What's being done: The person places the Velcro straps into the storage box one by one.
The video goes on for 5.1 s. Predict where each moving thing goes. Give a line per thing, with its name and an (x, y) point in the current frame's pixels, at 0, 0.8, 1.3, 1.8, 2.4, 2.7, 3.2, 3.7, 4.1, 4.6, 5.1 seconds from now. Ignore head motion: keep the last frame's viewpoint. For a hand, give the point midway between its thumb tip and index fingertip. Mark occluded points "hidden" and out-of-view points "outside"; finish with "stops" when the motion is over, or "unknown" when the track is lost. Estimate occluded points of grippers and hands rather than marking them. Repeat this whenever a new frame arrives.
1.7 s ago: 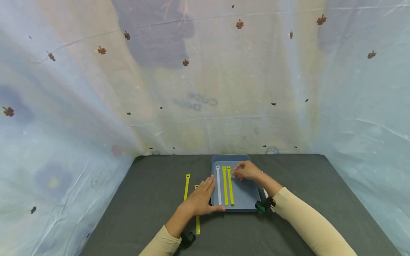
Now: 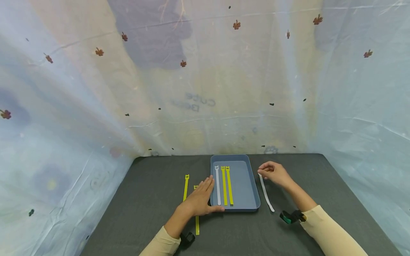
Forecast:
white Velcro strap: (265, 193) (265, 192) (265, 192) (267, 192) (268, 191) (268, 189) (267, 187) (266, 184) (262, 181) (252, 179) (241, 182)
right hand: (256, 171) (261, 179) (260, 180) (260, 180) (261, 180) (262, 177) (261, 173) (260, 167) (257, 164) (248, 163) (236, 167)

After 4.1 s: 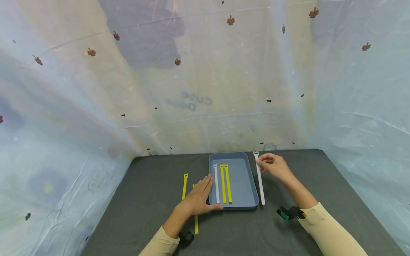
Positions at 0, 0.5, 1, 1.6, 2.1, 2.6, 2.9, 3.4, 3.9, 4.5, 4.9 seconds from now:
white Velcro strap: (260, 178) (249, 178) (239, 180) (235, 183) stops
right hand: (255, 162) (246, 161) (234, 165) (230, 169) (229, 170) unknown

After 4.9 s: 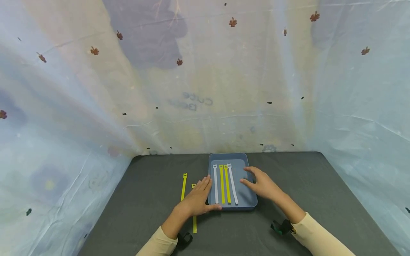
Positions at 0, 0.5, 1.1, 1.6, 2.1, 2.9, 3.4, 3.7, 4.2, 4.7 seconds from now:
yellow Velcro strap: (183, 193) (183, 193) (183, 193) (183, 193) (184, 193) (185, 192) (183, 192) (183, 192) (180, 189) (184, 182)
left hand: (214, 194) (207, 190) (187, 182) (182, 178) (181, 179) (181, 180) (181, 183) (181, 184) (178, 179) (182, 171)
right hand: (240, 175) (244, 186) (244, 192) stops

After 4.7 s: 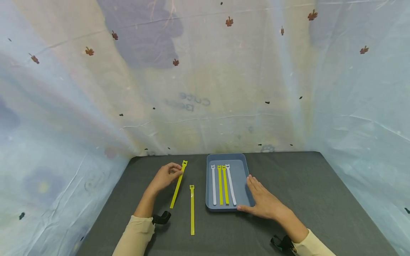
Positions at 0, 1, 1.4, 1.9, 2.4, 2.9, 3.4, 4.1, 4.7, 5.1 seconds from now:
yellow Velcro strap: (178, 185) (210, 176) (224, 174) (232, 173) (237, 176) (237, 181) (238, 183) stops
left hand: (180, 172) (208, 163) (219, 161) (227, 160) (232, 164) (232, 170) (232, 173) (232, 173) (228, 169) (219, 168)

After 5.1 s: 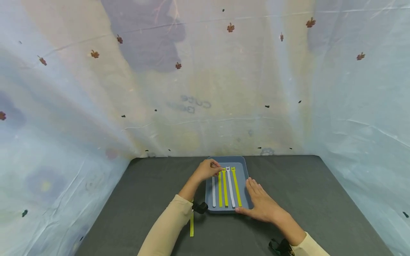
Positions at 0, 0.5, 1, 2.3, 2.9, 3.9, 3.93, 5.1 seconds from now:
yellow Velcro strap: (192, 218) (192, 218) (192, 218) (190, 211) (189, 211) (186, 203) (185, 202) (210, 171)
left hand: (219, 169) (206, 172) (195, 179) (188, 196) (188, 199) (185, 192) (185, 192) (206, 163)

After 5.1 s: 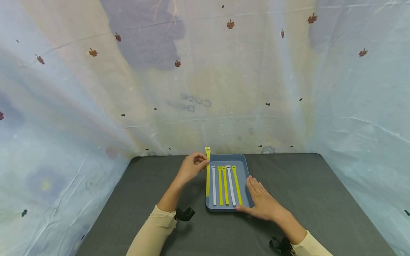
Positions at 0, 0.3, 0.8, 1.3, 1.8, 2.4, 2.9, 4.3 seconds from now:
yellow Velcro strap: (208, 173) (219, 173) (233, 171) (240, 175) (243, 177) (245, 181) (245, 184) (245, 186)
left hand: (206, 162) (217, 162) (230, 161) (236, 163) (239, 165) (239, 171) (240, 175) (235, 170)

